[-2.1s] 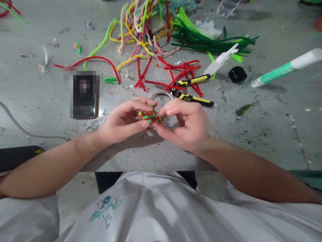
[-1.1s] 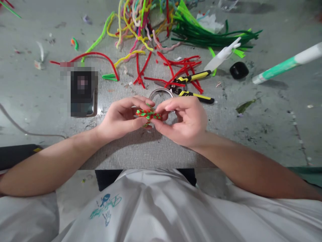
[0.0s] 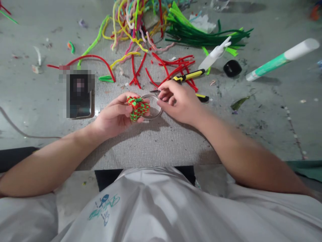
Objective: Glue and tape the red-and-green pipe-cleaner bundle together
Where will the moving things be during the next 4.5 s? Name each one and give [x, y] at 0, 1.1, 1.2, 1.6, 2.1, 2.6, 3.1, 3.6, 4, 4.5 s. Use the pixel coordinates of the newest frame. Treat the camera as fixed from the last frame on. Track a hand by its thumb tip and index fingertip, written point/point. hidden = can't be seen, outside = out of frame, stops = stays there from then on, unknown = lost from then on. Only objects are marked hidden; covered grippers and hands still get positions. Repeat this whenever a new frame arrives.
red-and-green pipe-cleaner bundle: [138, 108] [141, 110] [141, 110] [141, 110] [142, 110] [141, 109] [141, 109] [141, 110] [140, 109] [141, 114]
thin white tape roll: [151, 107] [144, 112] stops
left hand: [137, 110]/[137, 100] [139, 111]/[140, 104] [139, 111]/[141, 104] [139, 110]/[140, 104] [138, 109]/[139, 103] [138, 110]/[139, 103] [139, 110]/[140, 104] [138, 110]/[139, 104] [139, 108]/[138, 103] [142, 114]/[138, 109]
right hand: [155, 102]/[156, 95] [157, 104]/[167, 106] [157, 102]/[168, 102] [160, 84]/[180, 97] [169, 78]/[175, 84] [183, 65]/[199, 69] [190, 54]/[194, 63] [190, 55]/[194, 71] [181, 70]/[188, 71] [192, 61]/[207, 68]

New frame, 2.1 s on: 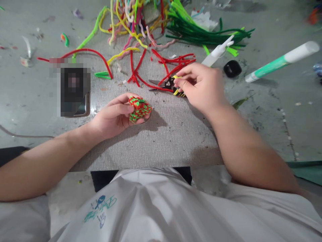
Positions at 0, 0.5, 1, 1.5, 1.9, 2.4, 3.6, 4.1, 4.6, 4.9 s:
red-and-green pipe-cleaner bundle: [140, 110] [139, 109] [140, 109] [139, 110] [139, 109] [139, 114] [137, 114] [138, 112] [134, 107] [130, 98]
left hand: [137, 109]/[137, 103] [136, 109]/[137, 102] [137, 110]/[138, 103] [136, 110]/[137, 103] [138, 107]/[136, 103] [140, 114]/[136, 108] [143, 113]/[133, 109] [140, 112]/[133, 108] [136, 103]/[129, 100] [132, 95]/[122, 94]
right hand: [169, 77]/[175, 83] [184, 63]/[200, 69] [192, 52]/[195, 61] [191, 53]/[195, 70] [183, 69]/[189, 70] [194, 59]/[208, 67] [191, 60]/[199, 66] [196, 53]/[191, 68] [147, 113]/[150, 117] [140, 117]/[153, 121]

